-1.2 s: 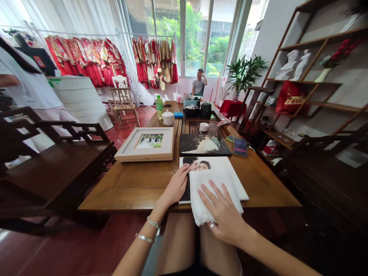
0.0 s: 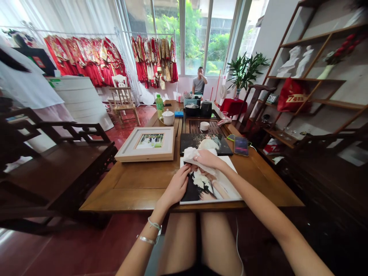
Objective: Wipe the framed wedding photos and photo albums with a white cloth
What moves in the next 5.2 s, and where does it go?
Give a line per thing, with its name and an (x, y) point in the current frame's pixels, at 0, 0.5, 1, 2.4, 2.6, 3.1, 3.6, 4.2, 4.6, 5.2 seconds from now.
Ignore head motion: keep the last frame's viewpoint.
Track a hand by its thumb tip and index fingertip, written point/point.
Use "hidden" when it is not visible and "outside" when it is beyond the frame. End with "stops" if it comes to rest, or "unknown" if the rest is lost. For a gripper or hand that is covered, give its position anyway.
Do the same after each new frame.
white cloth: (199, 157) (210, 155) (229, 183) (205, 167) (204, 179) (219, 164) (213, 198) (209, 174) (222, 169) (216, 193)
right hand: (195, 158)/(194, 163) (213, 160)/(210, 161) (233, 201)/(218, 183) (202, 181)/(193, 169) (208, 197)/(193, 183) (215, 175)/(208, 163) (208, 220)/(196, 195) (212, 192)/(199, 175) (225, 184)/(213, 167) (229, 211)/(203, 192)

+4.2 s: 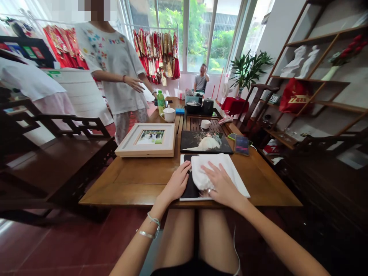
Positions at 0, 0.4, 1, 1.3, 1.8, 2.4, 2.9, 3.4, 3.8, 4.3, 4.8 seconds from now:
white cloth: (209, 172) (222, 167) (216, 191) (215, 170) (216, 182) (221, 163) (220, 166) (219, 179) (226, 156) (217, 175) (220, 166)
right hand: (212, 189)/(199, 172) (225, 182)/(213, 165) (228, 208)/(203, 189) (223, 187)/(207, 172) (226, 203)/(204, 183) (223, 178)/(212, 163) (223, 181)/(212, 167) (224, 196)/(210, 179) (224, 169)/(217, 156) (228, 191)/(210, 175) (223, 183)/(209, 167)

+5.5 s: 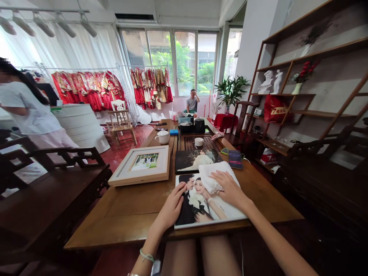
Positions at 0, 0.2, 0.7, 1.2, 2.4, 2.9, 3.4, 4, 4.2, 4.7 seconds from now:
white cloth: (217, 176) (213, 192) (224, 182) (224, 179) (211, 214) (215, 173) (217, 207) (217, 201) (209, 213) (214, 183)
right hand: (222, 193)/(209, 179) (220, 212)/(202, 195) (225, 198)/(214, 184) (226, 194)/(216, 180) (221, 238)/(199, 217) (219, 185)/(210, 172) (235, 226)/(212, 207) (213, 221)/(202, 198) (218, 237)/(199, 213) (207, 198)/(202, 180)

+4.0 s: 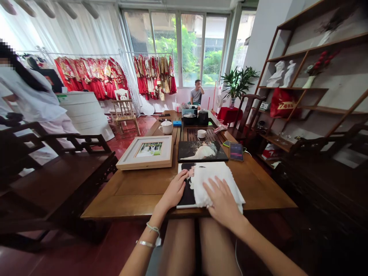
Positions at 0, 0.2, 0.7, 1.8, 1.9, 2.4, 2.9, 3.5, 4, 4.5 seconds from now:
white cloth: (216, 186) (209, 196) (215, 171) (235, 183) (231, 177) (203, 177) (190, 165) (213, 179) (220, 167) (208, 198)
right hand: (212, 203)/(202, 183) (215, 216)/(199, 196) (207, 184)/(204, 168) (228, 195)/(219, 176) (224, 187)/(216, 171) (203, 188)/(194, 175) (184, 167)/(183, 167) (215, 198)/(201, 179) (218, 178)/(211, 167) (200, 215)/(193, 191)

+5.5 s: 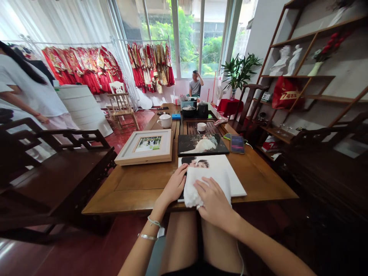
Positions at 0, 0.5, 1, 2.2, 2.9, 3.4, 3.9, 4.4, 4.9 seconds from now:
white cloth: (206, 186) (222, 160) (205, 183) (223, 161) (219, 166) (211, 191) (209, 166) (206, 177) (197, 157)
right hand: (201, 203)/(192, 185) (224, 173)/(214, 162) (208, 199)/(194, 184) (220, 172)/(214, 161) (215, 177)/(208, 165) (208, 210)/(196, 192) (198, 178)/(196, 169) (202, 190)/(196, 182) (195, 166)/(191, 164)

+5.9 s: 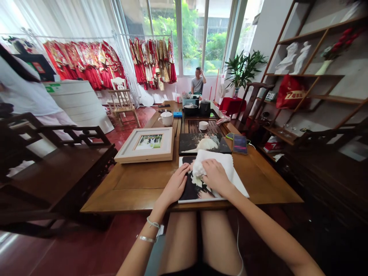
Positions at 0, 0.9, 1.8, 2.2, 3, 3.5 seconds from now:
white cloth: (213, 165) (248, 177) (241, 173) (248, 174) (248, 174) (245, 170)
wedding couple portrait plaque: (211, 179) (209, 181) (197, 180) (187, 173) (218, 173) (189, 194)
left hand: (187, 176)/(192, 168) (187, 178)/(184, 168) (175, 171)/(172, 166) (173, 154)/(168, 151) (187, 187)/(183, 179) (164, 194)/(161, 186)
right hand: (206, 175)/(201, 168) (256, 193)/(239, 177) (251, 190)/(237, 175) (193, 200)/(186, 175) (238, 183)/(242, 173) (245, 183)/(246, 170)

